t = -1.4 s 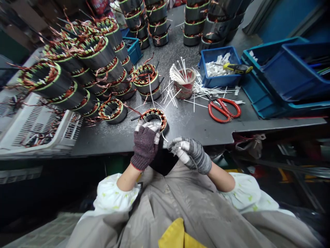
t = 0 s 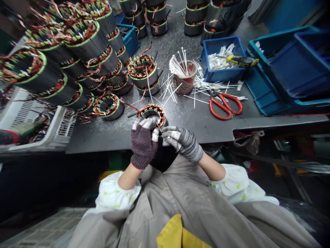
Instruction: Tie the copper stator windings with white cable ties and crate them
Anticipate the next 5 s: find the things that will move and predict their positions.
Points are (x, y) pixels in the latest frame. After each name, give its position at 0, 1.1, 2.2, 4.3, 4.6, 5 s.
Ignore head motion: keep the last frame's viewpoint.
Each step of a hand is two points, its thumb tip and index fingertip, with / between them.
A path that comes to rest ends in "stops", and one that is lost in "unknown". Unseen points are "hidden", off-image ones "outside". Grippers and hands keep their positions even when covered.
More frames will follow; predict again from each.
copper-wound stator: (152, 118) (150, 118) (150, 118) (160, 120) (159, 118) (156, 119)
red-handled scissors: (223, 104) (223, 104) (223, 104) hidden (219, 122) (185, 126)
left hand: (155, 130)/(157, 121) (156, 127)/(158, 124) (158, 130)/(159, 124) (159, 131)/(160, 129) (158, 129)/(157, 130) (155, 130)/(156, 131)

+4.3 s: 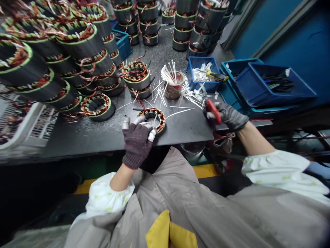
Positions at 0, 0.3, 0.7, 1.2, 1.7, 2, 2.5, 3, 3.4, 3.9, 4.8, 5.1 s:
copper-wound stator: (152, 121) (150, 120) (148, 121) (148, 123) (148, 123) (148, 123) (116, 117) (99, 86) (86, 99) stops
copper-wound stator: (136, 74) (136, 74) (136, 74) (136, 74) (136, 74) (136, 74) (136, 74) (136, 74) (137, 79) (152, 119) stops
red-handled scissors: hidden (201, 124) (175, 128) (176, 122) (176, 134) (199, 110) (208, 105) stops
left hand: (152, 132)/(152, 130) (150, 129)/(149, 131) (148, 131)/(148, 132) (146, 130)/(147, 129) (140, 128)/(142, 124) (158, 133)/(153, 124) (122, 121)/(116, 118) (123, 84)/(113, 64) (145, 86)/(138, 84) (156, 156)/(157, 152) (138, 126)/(138, 120) (151, 131)/(153, 121)

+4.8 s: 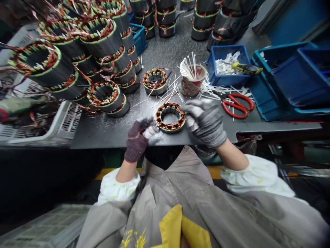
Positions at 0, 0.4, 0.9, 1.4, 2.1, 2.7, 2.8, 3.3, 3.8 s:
copper-wound stator: (170, 118) (168, 117) (163, 121) stops
white cable tie: hidden hidden hidden (201, 94) (183, 138) (177, 135) (173, 131) (174, 129) (172, 133)
left hand: (155, 124)/(154, 118) (167, 130)/(169, 120) (165, 134)/(169, 127) (167, 131)/(169, 123) (167, 131)/(169, 124) (167, 128)/(167, 120) (167, 126)/(163, 115) (169, 126)/(165, 117) (168, 126)/(160, 115)
right hand: (184, 115)/(177, 107) (166, 130)/(167, 126) (186, 89)/(185, 88) (214, 72)/(214, 78) (195, 155)/(197, 158) (186, 146)/(184, 148) (180, 138)/(179, 138) (177, 131)/(177, 132) (173, 137)/(174, 138)

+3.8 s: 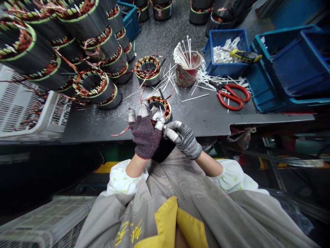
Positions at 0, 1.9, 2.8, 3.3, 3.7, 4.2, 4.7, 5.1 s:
copper-wound stator: (156, 112) (163, 116) (160, 116) (158, 121) (157, 114) stops
white cable tie: (164, 125) (172, 119) hidden hidden hidden hidden hidden hidden
white cable tie: hidden hidden hidden hidden (191, 53) (198, 80) (193, 100) (174, 132)
left hand: (160, 118)/(152, 106) (167, 130)/(169, 126) (162, 131)/(166, 128) (163, 134)/(167, 130) (161, 125)/(164, 121) stops
right hand: (165, 130)/(166, 131) (170, 112)/(167, 121) (167, 120)/(167, 119) (177, 66)/(179, 64) (192, 52)/(197, 54) (211, 41)/(217, 46) (204, 106)/(196, 105) (189, 147)/(182, 147)

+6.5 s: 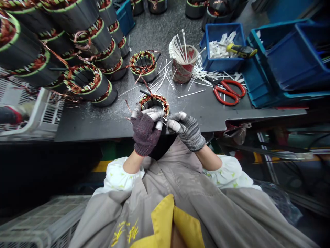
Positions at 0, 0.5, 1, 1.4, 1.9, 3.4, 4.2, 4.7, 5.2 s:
white cable tie: (165, 121) (166, 120) (175, 131) hidden hidden (175, 81) stops
white cable tie: hidden hidden hidden hidden hidden hidden (164, 114) (167, 128) (163, 118)
left hand: (160, 121)/(164, 115) (163, 123)/(164, 115) (164, 120)/(161, 118) (148, 126)/(153, 116) (145, 129)/(154, 123) (159, 120)/(158, 115) (158, 119)/(158, 115) (155, 119)/(159, 115) unknown
right hand: (165, 120)/(166, 121) (165, 118)/(167, 121) (160, 121)/(159, 116) (161, 114)/(155, 106) (164, 113)/(159, 112) (161, 113)/(162, 110) (164, 108)/(160, 107) (180, 148)/(170, 150) (167, 123)/(162, 119)

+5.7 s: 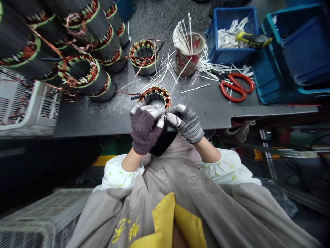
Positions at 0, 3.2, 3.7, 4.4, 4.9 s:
red-handled scissors: (233, 85) (233, 85) (233, 85) (233, 85) (225, 87)
left hand: (160, 117)/(163, 110) (134, 123)/(129, 115) (133, 122)/(128, 116) (153, 111)/(155, 102) (154, 110)/(154, 105)

